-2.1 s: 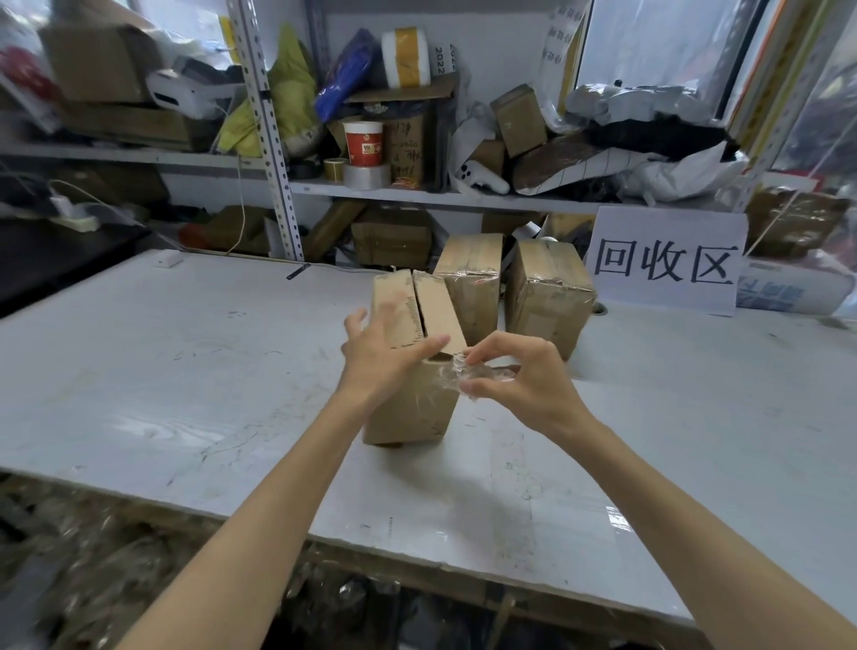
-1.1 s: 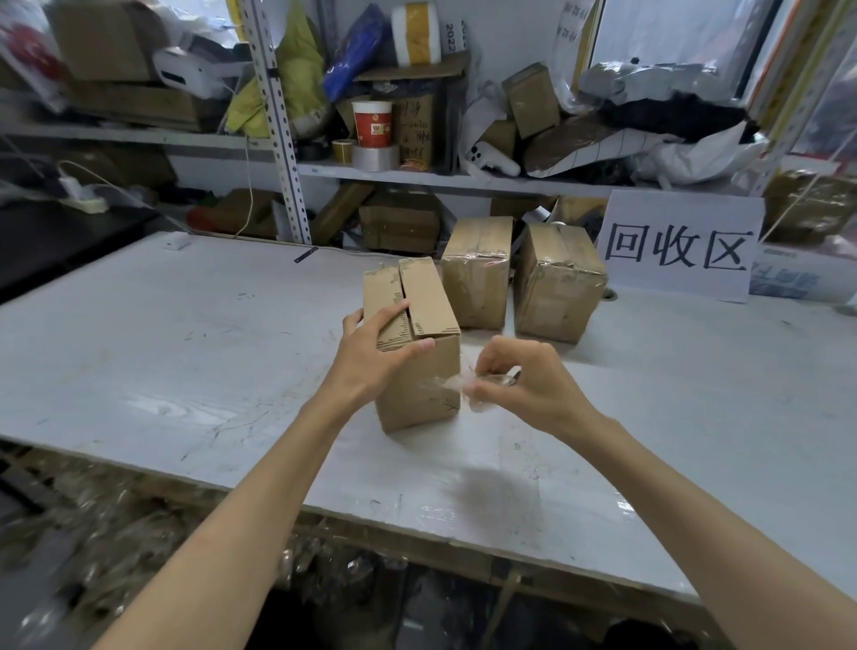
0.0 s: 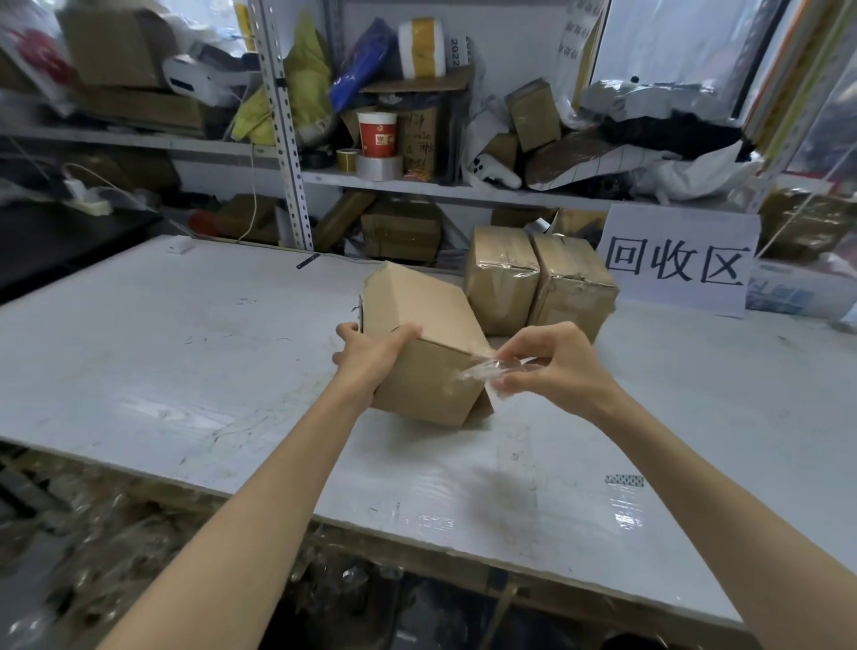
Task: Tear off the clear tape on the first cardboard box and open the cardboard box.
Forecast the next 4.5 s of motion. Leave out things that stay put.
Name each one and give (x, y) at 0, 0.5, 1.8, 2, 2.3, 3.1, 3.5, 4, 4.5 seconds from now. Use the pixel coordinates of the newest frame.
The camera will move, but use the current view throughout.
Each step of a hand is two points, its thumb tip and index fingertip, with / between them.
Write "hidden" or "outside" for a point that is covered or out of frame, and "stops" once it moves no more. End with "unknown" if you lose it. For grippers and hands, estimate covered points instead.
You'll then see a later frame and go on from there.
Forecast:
small brown cardboard box: (426, 346) (416, 357) (404, 353) (403, 353) (402, 354) (431, 299) (426, 283) (444, 298) (447, 291)
crumpled wad of clear tape: (489, 371) (497, 348) (516, 418) (515, 405) (506, 394) (465, 411) stops
left hand: (416, 322)/(364, 326) (397, 329)/(364, 307) (397, 327)/(360, 290) (397, 327)/(357, 291) (397, 327)/(357, 291) (436, 328)/(396, 258) (369, 256)/(366, 242) (350, 240)/(363, 238) (380, 295)/(352, 232)
right hand: (493, 382)/(494, 361) (496, 362)/(508, 320) (520, 405)/(504, 393) (518, 414)/(513, 387) (514, 386)/(505, 361) (420, 294)/(470, 264) (452, 303)/(466, 259) (467, 282)/(500, 262) (514, 289)/(528, 288)

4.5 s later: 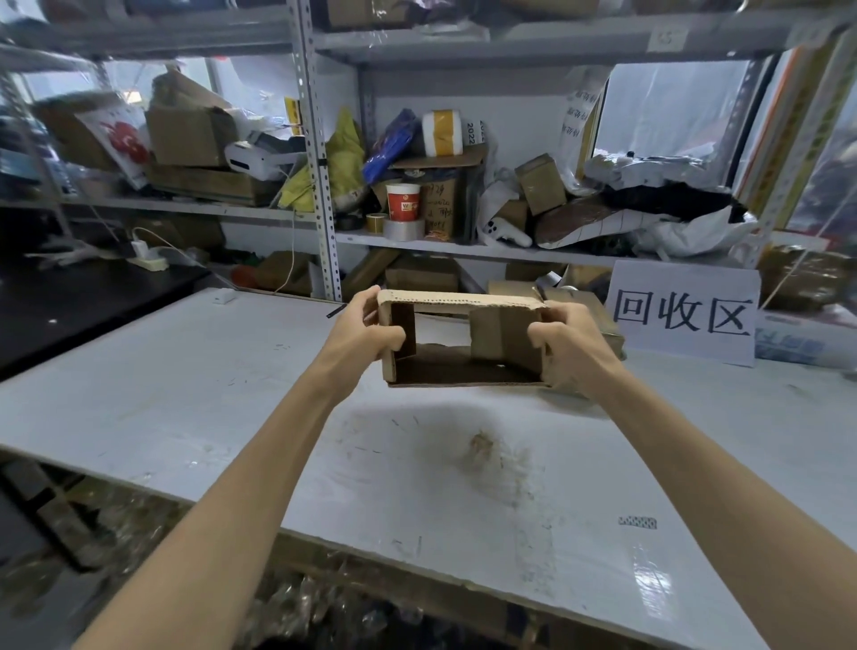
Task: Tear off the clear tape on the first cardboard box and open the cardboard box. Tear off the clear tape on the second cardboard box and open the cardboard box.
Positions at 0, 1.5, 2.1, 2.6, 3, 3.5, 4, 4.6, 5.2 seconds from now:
small brown cardboard box: (466, 339) (489, 318) (473, 307) (568, 252) (640, 342) (762, 389) (713, 406) (730, 399) (704, 393)
taped brown cardboard box: (600, 331) (600, 331) (600, 331) (600, 331) (600, 331) (600, 331) (600, 331) (600, 331) (618, 278)
left hand: (409, 342)/(385, 290) (439, 349)/(432, 269) (422, 311)/(390, 262) (506, 330)/(524, 296) (584, 339)/(566, 308) (698, 373)/(665, 362) (681, 403)/(657, 388) (640, 393)/(640, 372) (537, 357)/(542, 352)
right hand: (524, 338)/(535, 337) (517, 323)/(560, 305) (547, 311)/(542, 303) (518, 271)/(546, 258) (717, 310)/(704, 304) (806, 390)/outside (750, 409)/(771, 395) (700, 388)/(698, 383) (573, 320)/(600, 326)

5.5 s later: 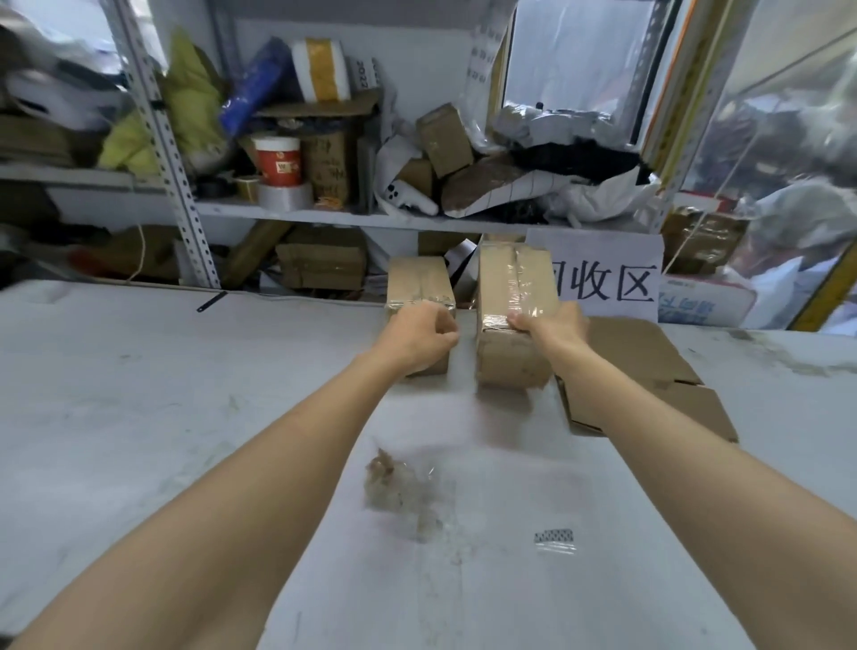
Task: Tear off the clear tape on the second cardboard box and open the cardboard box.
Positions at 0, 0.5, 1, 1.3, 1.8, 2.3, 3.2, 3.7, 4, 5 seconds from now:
taped brown cardboard box: (516, 315) (387, 309) (192, 377) (197, 403) (209, 391) (213, 392) (223, 383) (221, 388) (224, 387) (208, 393)
strip of clear tape: hidden hidden (226, 337) (242, 374) (246, 385) (260, 384) (278, 364) (261, 376) (274, 368) (295, 351)
left hand: (456, 332)/(454, 327) (376, 307)/(296, 286) (202, 418)/(56, 292) (231, 409)/(116, 292) (242, 413)/(154, 288) (278, 412)/(179, 285) (252, 411)/(169, 288) (248, 368)/(178, 302) (247, 367)/(186, 299) (256, 415)/(139, 298)
right hand: (508, 312)/(537, 314) (408, 386)/(452, 337) (197, 375)/(202, 282) (234, 392)/(218, 354) (270, 372)/(255, 382) (259, 377)/(262, 376) (311, 323)/(358, 267) (242, 373)/(275, 367) (277, 354)/(289, 369) (305, 338)/(308, 345)

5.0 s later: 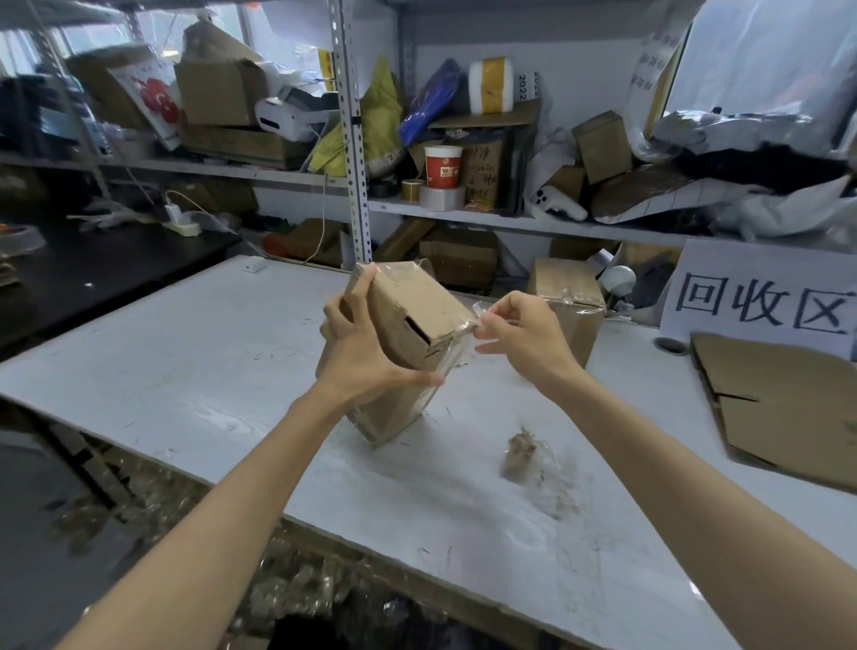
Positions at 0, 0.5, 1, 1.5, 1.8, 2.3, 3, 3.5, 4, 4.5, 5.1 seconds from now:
taped brown cardboard box: (399, 348) (396, 356) (410, 356) (418, 357) (418, 356) (420, 365) (424, 366) (420, 368) (412, 377) (408, 368) (410, 379)
strip of clear tape: (474, 323) (509, 340) (482, 330) (488, 328) (495, 332) (489, 330) (486, 332) (476, 317) (479, 336) (497, 306) (484, 338)
left hand: (443, 369)/(371, 265) (410, 365)/(352, 276) (426, 384)/(370, 280) (431, 386)/(379, 280) (426, 393)/(379, 282) (421, 399)/(378, 289) (419, 409)/(382, 298) (414, 397)/(380, 289) (430, 377)/(373, 285) (418, 367)/(359, 285) (409, 383)/(355, 294)
right hand: (484, 313)/(486, 319) (526, 345)/(526, 330) (469, 332)/(478, 336) (492, 345)/(485, 349) (491, 311)/(484, 333) (487, 334)/(488, 347) (476, 325)/(471, 326) (508, 319)/(482, 327) (455, 348)/(448, 339) (466, 313)/(500, 322) (459, 335)/(466, 338)

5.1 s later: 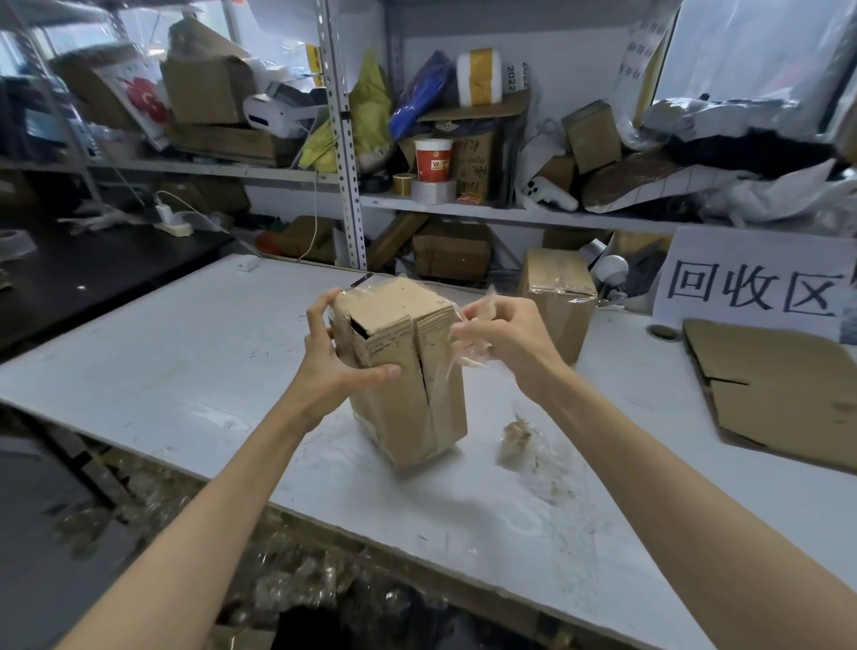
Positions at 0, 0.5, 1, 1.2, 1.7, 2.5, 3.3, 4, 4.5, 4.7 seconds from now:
taped brown cardboard box: (403, 370) (403, 372) (401, 371) (410, 377) (403, 374) (402, 363) (399, 358) (400, 356) (386, 355) (390, 329)
strip of clear tape: (475, 328) (463, 351) (459, 355) (465, 343) (469, 315) (455, 349) (449, 348) (453, 354) (437, 344) (451, 329)
left hand: (402, 374)/(347, 288) (420, 342)/(400, 312) (413, 333)/(392, 303) (412, 311)/(392, 291) (403, 289)/(384, 284) (385, 327)/(362, 296) (386, 319)/(354, 291) (403, 341)/(342, 294) (399, 327)/(323, 295) (413, 328)/(334, 247)
right hand: (451, 326)/(458, 329) (456, 336)/(456, 352) (449, 334)/(450, 344) (446, 346)/(455, 350) (443, 319)/(470, 298) (471, 365)/(464, 364) (429, 376)/(466, 365) (450, 387)/(479, 354) (431, 417)/(436, 395) (441, 404)/(442, 386)

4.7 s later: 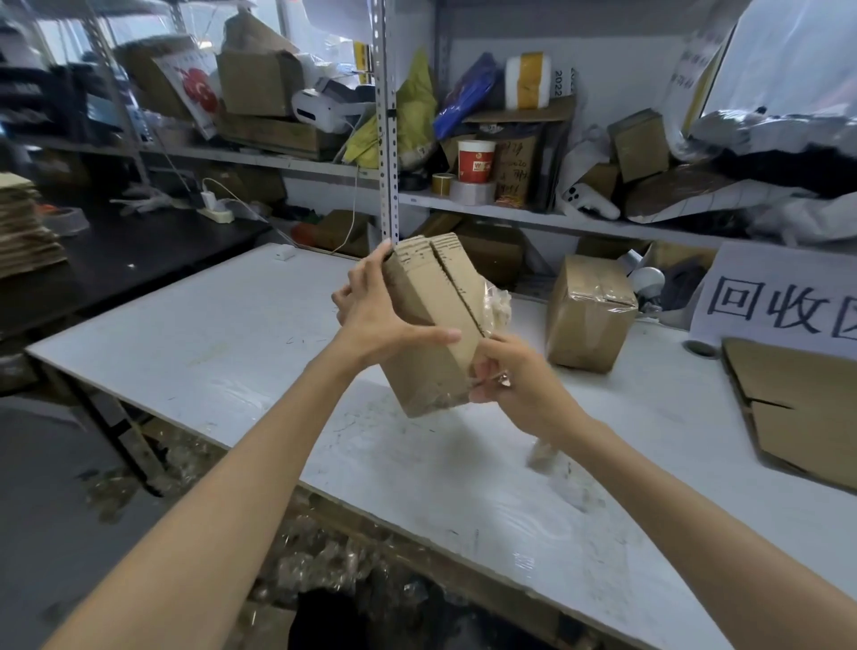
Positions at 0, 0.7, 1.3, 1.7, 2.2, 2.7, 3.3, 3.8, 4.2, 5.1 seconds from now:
taped brown cardboard box: (435, 324) (443, 367) (463, 372) (469, 373) (469, 370) (477, 369) (464, 338) (471, 328) (471, 327) (488, 372)
strip of clear tape: (495, 328) (489, 366) (493, 351) (503, 368) (510, 373) (527, 379) (518, 375) (511, 373) (526, 371) (537, 362)
left hand: (460, 325)/(386, 241) (456, 410)/(474, 333) (477, 400)/(487, 319) (489, 401)/(503, 325) (508, 403)/(511, 324) (526, 407)/(530, 328) (470, 354)/(406, 283) (474, 342)/(412, 265) (468, 334)/(399, 264) (496, 332)/(454, 307)
right hand: (480, 401)/(484, 384) (478, 379)/(494, 376) (491, 354)/(497, 363) (514, 368)/(521, 370) (509, 374)/(520, 360) (535, 380)/(540, 374) (533, 373)/(542, 368) (531, 370)/(540, 373) (544, 372)/(556, 370) (526, 369)/(543, 368)

